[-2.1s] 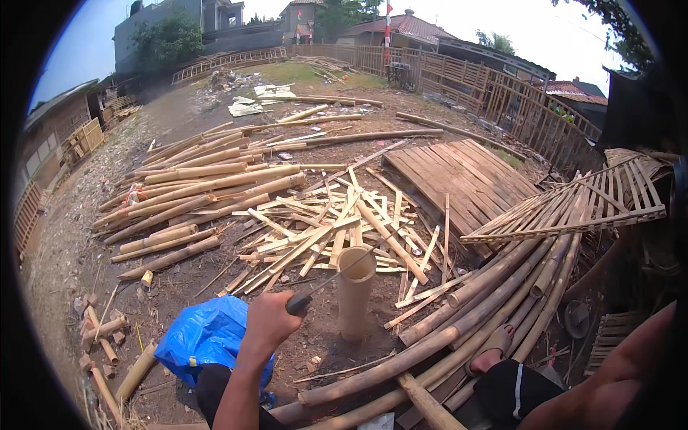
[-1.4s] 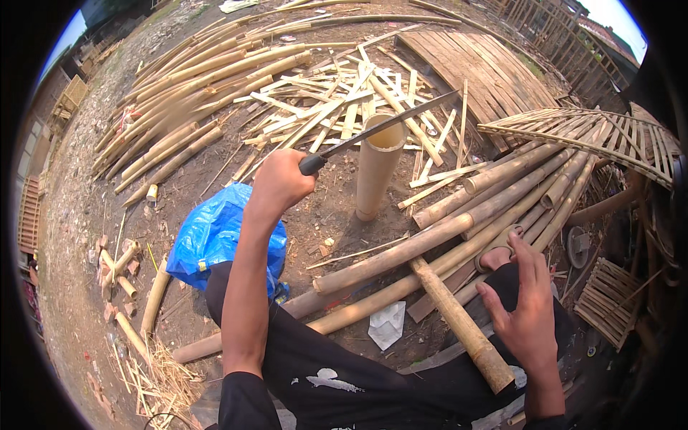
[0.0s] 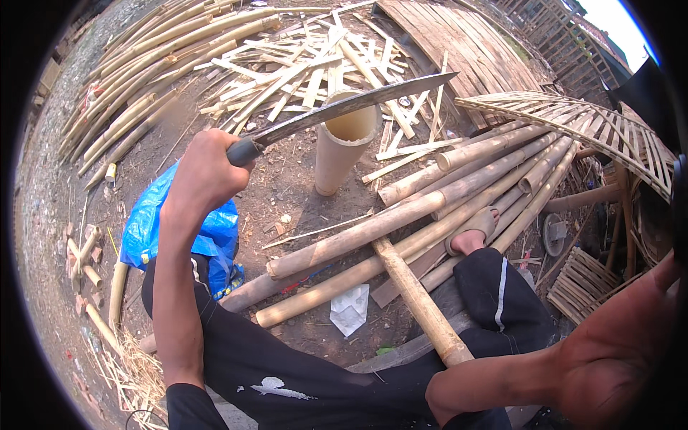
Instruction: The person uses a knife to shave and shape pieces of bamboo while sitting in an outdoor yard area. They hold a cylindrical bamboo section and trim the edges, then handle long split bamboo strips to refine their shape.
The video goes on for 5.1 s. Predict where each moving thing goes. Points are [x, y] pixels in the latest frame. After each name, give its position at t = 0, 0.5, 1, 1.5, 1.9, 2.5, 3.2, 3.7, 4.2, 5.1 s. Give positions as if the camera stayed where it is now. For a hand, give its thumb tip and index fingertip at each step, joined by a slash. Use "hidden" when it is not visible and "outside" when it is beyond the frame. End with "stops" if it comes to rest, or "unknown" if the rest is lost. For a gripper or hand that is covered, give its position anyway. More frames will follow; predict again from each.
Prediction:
long knife with dark handle: [333, 111] [314, 88] [323, 90] [345, 103] [339, 113] [340, 103] [330, 96] [320, 96] [323, 105] [308, 109]
bamboo stick mallet: [424, 306] [423, 315] [427, 323] hidden [385, 107] hidden hidden [434, 125] [409, 11] [346, 114]
left hand: [239, 165]/[235, 166] [260, 148]/[231, 160] [243, 149]/[243, 144] [258, 162]/[260, 155] [262, 163]/[261, 157] [258, 159]/[259, 152] [266, 123]/[269, 127] [258, 119]/[262, 125] [246, 132]/[247, 134] [251, 125]/[252, 129]
right hand: [552, 304]/[605, 237] [443, 387]/[474, 367] [442, 368]/[469, 324] unknown

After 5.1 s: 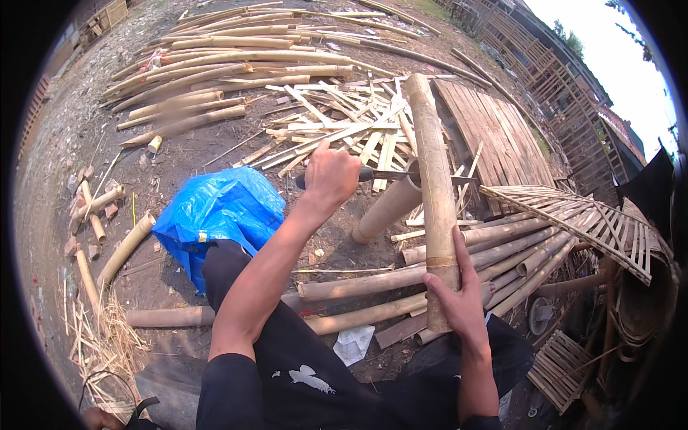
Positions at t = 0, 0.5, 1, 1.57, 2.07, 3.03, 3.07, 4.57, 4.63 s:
long knife with dark handle: [396, 175] [409, 187] [403, 179] [391, 169] [402, 169] [399, 164] [399, 164] [394, 168] [394, 169]
bamboo stick mallet: [436, 193] [625, 173] [485, 172] [480, 209] [547, 166] [470, 190] [471, 192] [550, 185] [589, 181]
left hand: [349, 171]/[347, 174] [349, 179]/[346, 183] [362, 167]/[361, 169] [346, 164]/[345, 160] [348, 156]/[347, 155] [349, 151]/[349, 153] [349, 150]/[349, 152] [338, 140]/[327, 150] [336, 140]/[326, 149]
right hand: [430, 276]/[458, 227] [519, 270]/[584, 241] [455, 283]/[494, 232] [460, 277]/[490, 239] [499, 247]/[547, 202] [455, 254]/[478, 217] [458, 250]/[481, 215] [505, 264]/[561, 218] [529, 256]/[594, 210]

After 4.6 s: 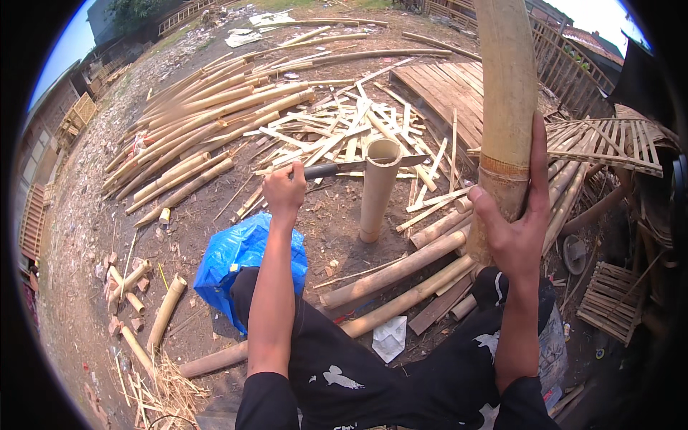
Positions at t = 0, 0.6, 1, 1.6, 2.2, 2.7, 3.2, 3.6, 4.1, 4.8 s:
long knife with dark handle: [358, 166] [357, 158] [370, 161] [375, 168] [374, 165] [368, 187] [387, 197] [383, 197] [363, 186] [354, 185]
wide hollow bamboo section: [377, 191] [377, 191] [377, 191] [384, 187] [383, 185] [406, 172] [405, 201] [403, 201] [384, 191] [379, 187]
bamboo stick mallet: [507, 91] [390, 130] [522, 72] [481, 58] [389, 84] [366, 154] [455, 168] [583, 131] [462, 150] [424, 182]
left hand: [297, 160]/[295, 170] [322, 158]/[322, 170] [326, 165]/[319, 185] [339, 174]/[333, 186] [368, 185]/[341, 196] [359, 201]/[344, 198] [344, 208]/[341, 206] [337, 210]/[335, 208] [322, 203]/[318, 199] [313, 206]/[307, 202]
right hand: [478, 194]/[530, 118] [404, 213]/[422, 149] [479, 154]/[528, 102] [463, 152]/[500, 81] [407, 178]/[426, 108] [409, 238]/[408, 187] [461, 252]/[476, 210] [527, 197]/[581, 157] [470, 221]/[491, 168] [427, 238]/[440, 196]

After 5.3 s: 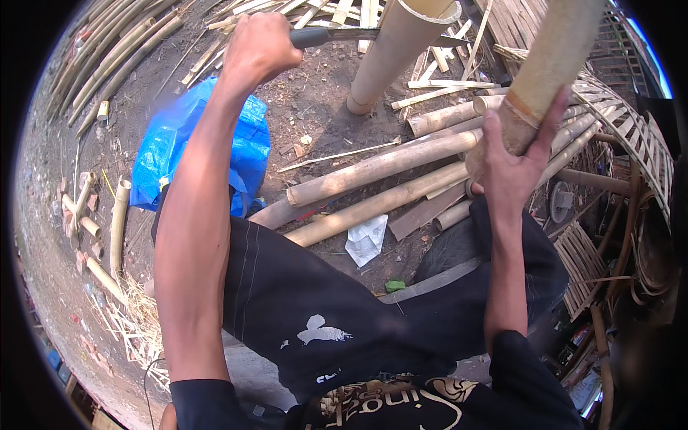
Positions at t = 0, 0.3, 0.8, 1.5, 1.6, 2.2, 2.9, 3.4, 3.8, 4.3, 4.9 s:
long knife with dark handle: [365, 34] [373, 41] [361, 37] [350, 56] [355, 54] [364, 49] [349, 50] [349, 49] [327, 53] [327, 61] [347, 55]
wide hollow bamboo section: [391, 52] [405, 48] [392, 56] [386, 51] [390, 50] [396, 47] [381, 43] [384, 42] [391, 27] [384, 37] [376, 62]
bamboo stick mallet: [552, 59] [497, 72] [591, 105] hidden hidden [478, 109] [444, 99] [550, 66] [345, 40] [339, 52] [361, 23]
left hand: [291, 51]/[279, 44] [294, 58]/[286, 52] [286, 50]/[278, 44] [291, 77]/[285, 74] [293, 76]/[286, 72] [298, 56]/[294, 52] [286, 59]/[280, 53] [293, 66]/[286, 58] [295, 67]/[287, 60] [294, 77]/[293, 73] [312, 62]/[316, 61]
right hand: [478, 129]/[536, 83] [482, 144]/[515, 95] unknown

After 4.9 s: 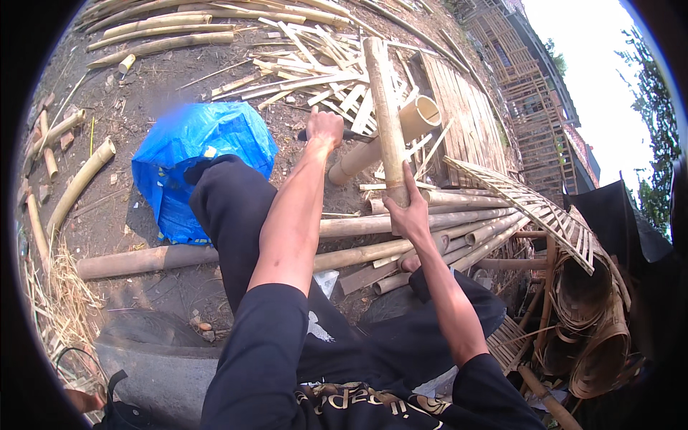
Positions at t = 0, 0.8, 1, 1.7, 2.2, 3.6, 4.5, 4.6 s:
long knife with dark handle: [357, 137] [366, 138] [362, 141] [359, 152] [361, 146] [363, 146] [379, 149] [383, 150]
wide hollow bamboo section: [374, 148] [385, 150] [384, 150] [381, 147] [388, 141] [395, 143] [408, 152] [411, 152]
bamboo stick mallet: [388, 120] [402, 140] [401, 136] [531, 174] [449, 157] [453, 159] [518, 175] [535, 175]
left hand: [333, 131]/[334, 132] [338, 131]/[338, 134] [342, 134]/[343, 139] [334, 153]/[327, 151] [326, 141]/[319, 137] [329, 135]/[325, 135] [363, 129]/[362, 134] [366, 130]/[365, 135]
right hand: [388, 200]/[409, 162] [394, 214]/[413, 176] [403, 217]/[421, 179] [477, 210]/[528, 205] [431, 203]/[452, 181] [439, 195]/[459, 176] [473, 227]/[509, 210] [480, 226]/[523, 208]

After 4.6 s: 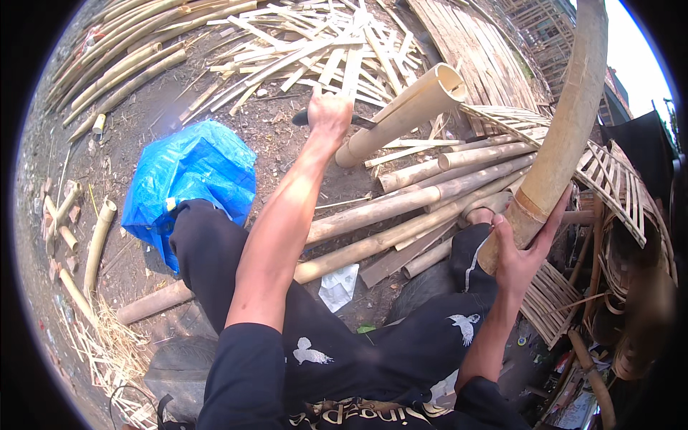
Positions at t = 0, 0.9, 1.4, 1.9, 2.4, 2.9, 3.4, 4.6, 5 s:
long knife with dark handle: [364, 123] [365, 113] [361, 113] [390, 133] [397, 135] [403, 136] [375, 122] [338, 127] [318, 127]
wide hollow bamboo section: [400, 116] [424, 141] [413, 148] [420, 141] [406, 139] [416, 158] [420, 119] [394, 100] [351, 102]
bamboo stick mallet: [570, 129] [489, 65] [433, 149] [474, 109] [652, 169] [521, 129] [407, 153] [393, 105] [634, 174]
left hand: [336, 106]/[338, 112] [385, 119]/[386, 120] [389, 123]/[387, 125] [368, 132]/[368, 124] [386, 118]/[386, 112] [388, 134]/[387, 128] [345, 127]/[346, 118] [290, 133]/[293, 133] [262, 146]/[267, 141]
right hand: [496, 217]/[557, 181] [463, 160]/[495, 119] [441, 242]/[476, 217] [462, 198]/[514, 178] [556, 159]/[627, 152] [497, 218]/[534, 204] [404, 226]/[433, 211] [396, 229]/[438, 203] [572, 188]/[632, 199]

